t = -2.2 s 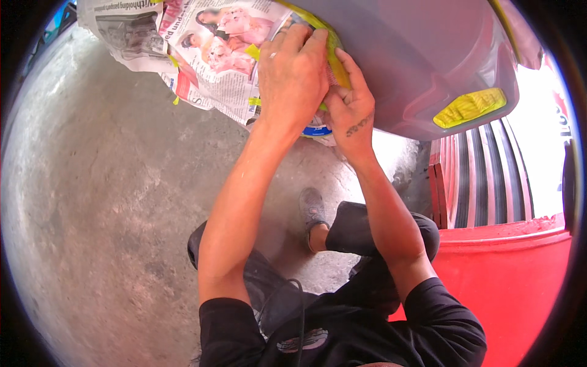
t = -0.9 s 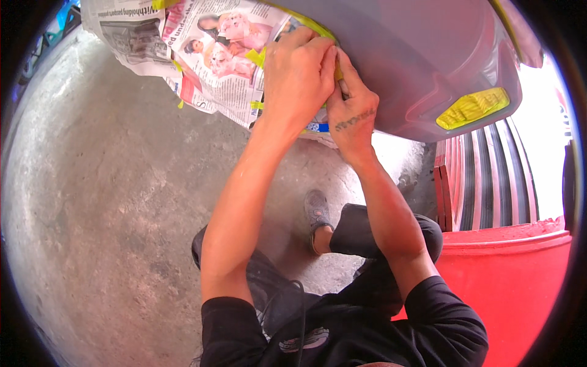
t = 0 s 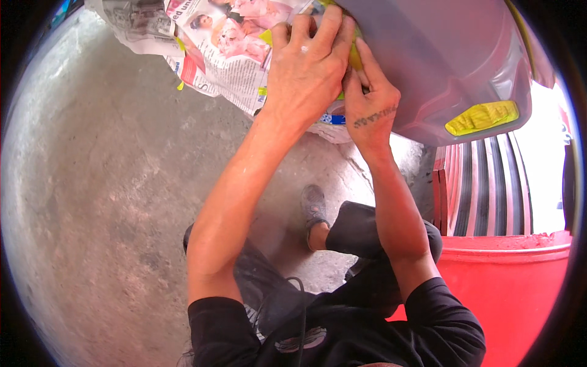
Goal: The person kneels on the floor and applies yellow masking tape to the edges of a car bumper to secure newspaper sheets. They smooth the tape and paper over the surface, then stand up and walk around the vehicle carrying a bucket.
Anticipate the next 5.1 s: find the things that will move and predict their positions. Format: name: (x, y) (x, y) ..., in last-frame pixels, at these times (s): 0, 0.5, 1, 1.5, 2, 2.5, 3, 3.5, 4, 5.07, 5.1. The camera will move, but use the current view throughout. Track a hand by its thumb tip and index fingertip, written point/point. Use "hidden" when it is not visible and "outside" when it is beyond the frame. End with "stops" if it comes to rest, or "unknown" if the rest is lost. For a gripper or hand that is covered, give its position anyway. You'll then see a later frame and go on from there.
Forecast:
yellow masking tape roll with blue core: (334, 117) (331, 118) (332, 113) (331, 110) (347, 110) (395, 166) (395, 169) (392, 173) (390, 171) (382, 161) (381, 161)
left hand: (344, 54)/(348, 15) (342, 59)/(351, 24) (341, 57)/(351, 26) (337, 58)/(351, 28) (331, 59)/(344, 37) (358, 60)/(356, 33) (354, 65)/(347, 26) (350, 47)/(340, 9) (349, 66)/(322, 27) (359, 51)/(314, 8) (356, 45)/(312, 4)
right hand: (351, 65)/(359, 40) (350, 73)/(357, 38) (346, 74)/(356, 40) (347, 74)/(355, 41) (360, 80)/(361, 41) (406, 139)/(407, 106) (406, 145)/(401, 125) (401, 148)/(396, 130) (399, 148)/(392, 132) (402, 154)/(392, 132) (401, 154)/(391, 133)

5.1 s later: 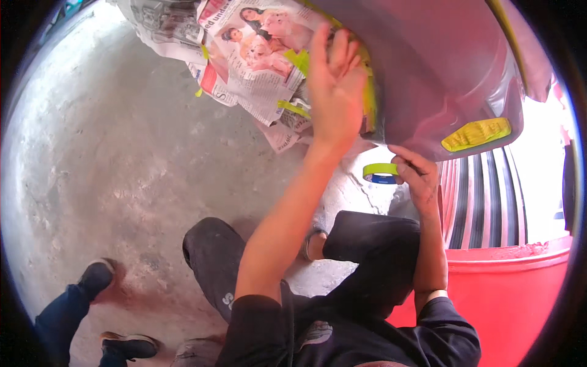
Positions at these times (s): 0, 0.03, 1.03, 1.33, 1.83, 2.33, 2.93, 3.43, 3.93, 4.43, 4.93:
yellow masking tape roll with blue core: (382, 173) (381, 173) (381, 176) (380, 173) (380, 175) (386, 178) (404, 186) (417, 193) (424, 197) (432, 206) (436, 206)
left hand: (367, 74)/(330, 32) (365, 69)/(328, 28) (356, 55)/(315, 13) (365, 72)/(328, 20) (372, 104)/(349, 50) (374, 121)/(347, 66) (382, 161)/(375, 113) (405, 144)/(389, 108) (401, 167)/(388, 135) (406, 171)/(390, 141) (374, 153)/(362, 130)
right hand: (400, 167)/(391, 148) (400, 168)/(391, 148) (399, 166)/(389, 149) (397, 164)/(387, 147) (400, 165)/(390, 147) (403, 170)/(396, 151) (418, 165)/(411, 148) (431, 172)/(425, 156) (440, 175)/(435, 161) (450, 183)/(445, 166) (452, 184)/(448, 167)

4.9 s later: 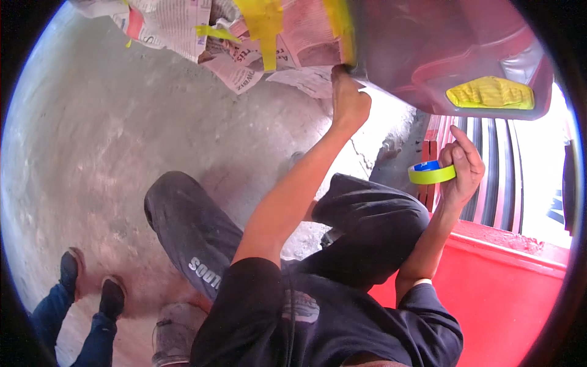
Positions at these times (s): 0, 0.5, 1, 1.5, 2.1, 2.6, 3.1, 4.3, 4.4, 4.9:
yellow masking tape roll with blue core: (431, 172) (430, 166) (430, 167) (430, 167) (433, 164) (432, 167) (430, 170) (429, 167) (429, 163) (421, 146)
left hand: (357, 94)/(342, 67) (403, 101)/(374, 45) (361, 98)/(341, 71) (367, 114)/(348, 76) (389, 123)/(364, 71) (392, 110)/(354, 67) (366, 106)/(342, 76) (431, 30)/outside (427, 46)/outside unknown
right hand: (456, 150)/(452, 127) (453, 139)/(451, 116) (453, 141)/(449, 119) (453, 142)/(451, 119) (455, 136)/(451, 115) (454, 139)/(452, 117) (454, 140)/(452, 119) (452, 142)/(448, 124) (451, 139)/(447, 121) (442, 123)/(436, 105)

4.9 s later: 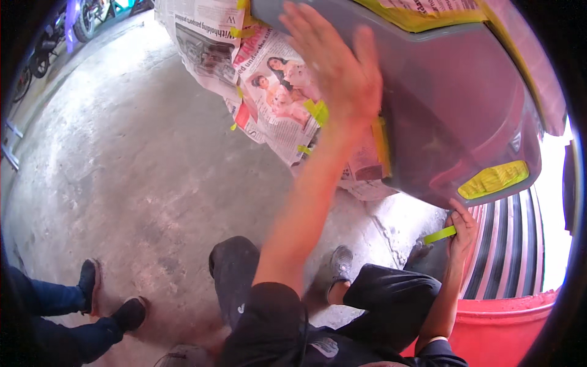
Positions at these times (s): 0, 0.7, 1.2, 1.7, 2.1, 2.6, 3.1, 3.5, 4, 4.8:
yellow masking tape roll with blue core: (439, 235) (434, 229) (426, 235) (425, 237) (429, 241) (426, 303) (385, 268) (394, 275) hidden hidden
left hand: (370, 40)/(303, 13) (318, 19)/outside (295, 13)/outside (415, 150)/(416, 104) (423, 171)/(430, 127) (417, 162)/(441, 136) (407, 166)/(435, 143) (367, 211)/(383, 208) (409, 192)/(429, 190) (402, 192)/(412, 190)
right hand: (455, 214)/(452, 201) (449, 208)/(445, 194) (441, 215)/(434, 201) (444, 218)/(437, 202) (449, 222)/(442, 206) (440, 288)/(436, 274) (394, 258)/(388, 248) (399, 267)/(394, 258) (403, 276)/(404, 268) (405, 284)/(407, 279)

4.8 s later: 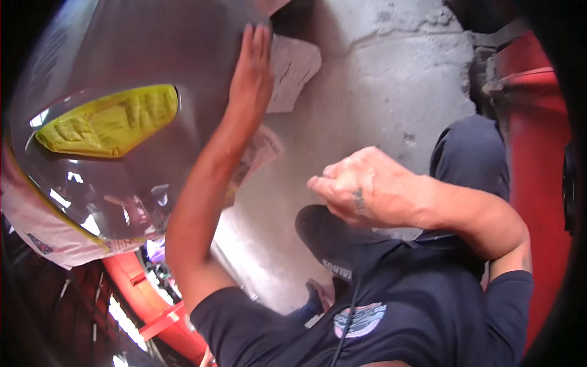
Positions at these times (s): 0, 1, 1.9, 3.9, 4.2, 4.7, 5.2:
yellow masking tape roll with blue core: hidden (349, 177) (356, 141) (390, 183) (396, 186) (413, 197) (448, 223)
left hand: (262, 76)/(264, 47) (213, 163)/(177, 172) (131, 200)/(117, 224) (118, 273)/(101, 243) (132, 306)/(129, 283) (331, 361)/(335, 344) (317, 358)/(325, 344)
right hand: (335, 197)/(330, 189) (338, 159)/(327, 152) (332, 129)/(330, 122) (379, 178)/(373, 173) (377, 253)/(371, 245) (487, 240)/(478, 223) (420, 245)/(406, 225)

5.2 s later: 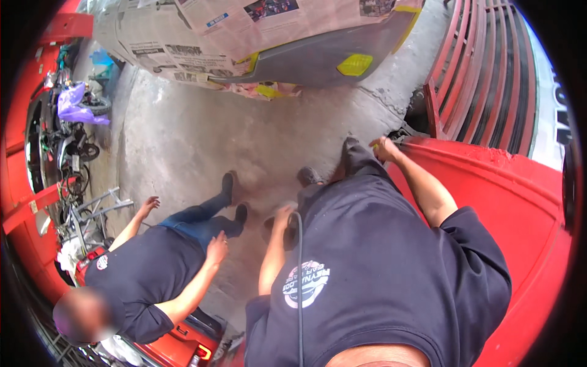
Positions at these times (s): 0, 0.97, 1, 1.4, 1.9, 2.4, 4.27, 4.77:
yellow masking tape roll with blue core: (376, 147) (363, 163) (364, 164) (375, 176) (362, 125) (327, 35) hidden outside
left hand: (292, 208)/(292, 204) (229, 261)/(229, 253) (229, 260)/(229, 252) (216, 262)/(215, 256) (293, 207)/(290, 207) (310, 150)/(306, 147) unknown
right hand: (369, 149)/(363, 145) (364, 163)/(360, 160) (364, 166)/(360, 163) (374, 174)/(370, 169) (390, 140)/(383, 140) (341, 51)/(327, 46) unknown

